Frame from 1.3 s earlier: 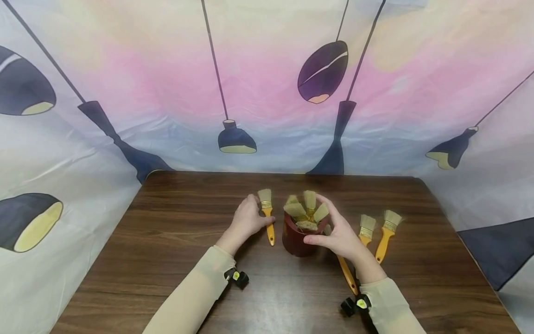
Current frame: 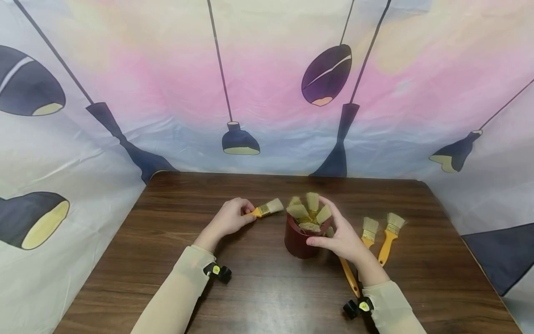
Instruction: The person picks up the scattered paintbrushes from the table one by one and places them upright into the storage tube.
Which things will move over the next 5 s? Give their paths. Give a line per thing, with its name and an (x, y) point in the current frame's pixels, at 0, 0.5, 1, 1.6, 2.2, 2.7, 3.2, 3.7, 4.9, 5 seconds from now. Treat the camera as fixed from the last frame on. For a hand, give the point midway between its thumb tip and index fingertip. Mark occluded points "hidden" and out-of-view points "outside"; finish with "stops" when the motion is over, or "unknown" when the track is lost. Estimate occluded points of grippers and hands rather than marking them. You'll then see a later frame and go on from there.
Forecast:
dark red storage tube: (304, 238) (304, 238) (302, 237) (300, 238) (300, 237) (300, 237) (302, 237) (301, 239) (279, 232) (279, 232)
yellow-handled paintbrush: (258, 212) (253, 186) (258, 182) (288, 205) (292, 219) (294, 218) (295, 219) hidden hidden hidden
left hand: (248, 215) (246, 190) (256, 187) (281, 208) (280, 215) (284, 218) (282, 214) (291, 219) (270, 212) (271, 212)
right hand: (306, 218) (306, 218) (304, 218) (302, 218) (301, 218) (302, 218) (304, 218) (310, 224) (357, 216) (373, 219)

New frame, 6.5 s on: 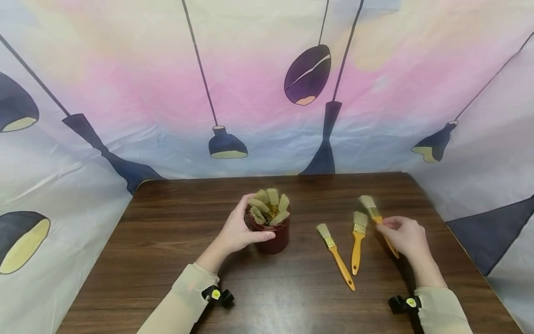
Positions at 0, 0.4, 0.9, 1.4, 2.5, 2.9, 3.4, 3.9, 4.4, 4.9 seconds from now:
wide yellow-handled paintbrush: (380, 225) (358, 196) (311, 168) (277, 191) (273, 205) stops
wide yellow-handled paintbrush: (358, 240) (358, 240) (358, 240) (358, 240) (358, 240) (358, 240) (358, 240) (359, 240) (363, 236) (358, 228)
right hand: (374, 225) (351, 198) (300, 175) (272, 195) (281, 192) (318, 196) (353, 219) (353, 237) (355, 237) (351, 231)

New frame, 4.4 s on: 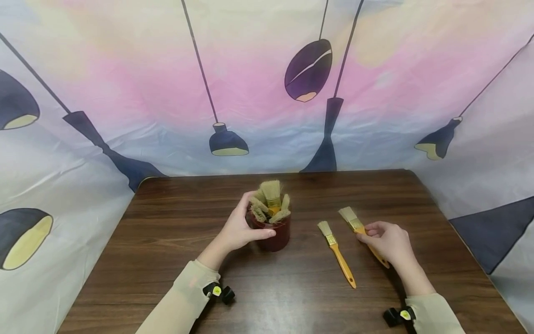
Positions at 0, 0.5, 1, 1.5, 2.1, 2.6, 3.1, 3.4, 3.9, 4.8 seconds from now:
wide yellow-handled paintbrush: (363, 235) (358, 227) (350, 216) (335, 196) (324, 172) (286, 182) (275, 192) (277, 190) (274, 200) (276, 201)
right hand: (357, 235) (353, 229) (345, 218) (329, 200) (314, 176) (276, 187) (269, 200) (270, 191) (270, 202) (324, 206)

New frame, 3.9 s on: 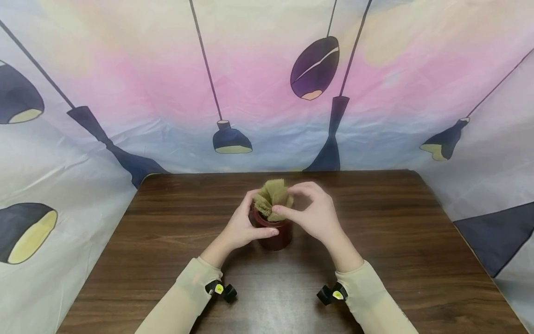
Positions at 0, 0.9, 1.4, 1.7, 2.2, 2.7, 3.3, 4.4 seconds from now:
narrow yellow-handled paintbrush: (340, 253) (340, 253) (340, 252) (340, 253) (344, 242) (345, 237) (339, 214) (290, 193)
right hand: (274, 201) (328, 206) (328, 242) (330, 247) (337, 245) (337, 239) (332, 215) (283, 199)

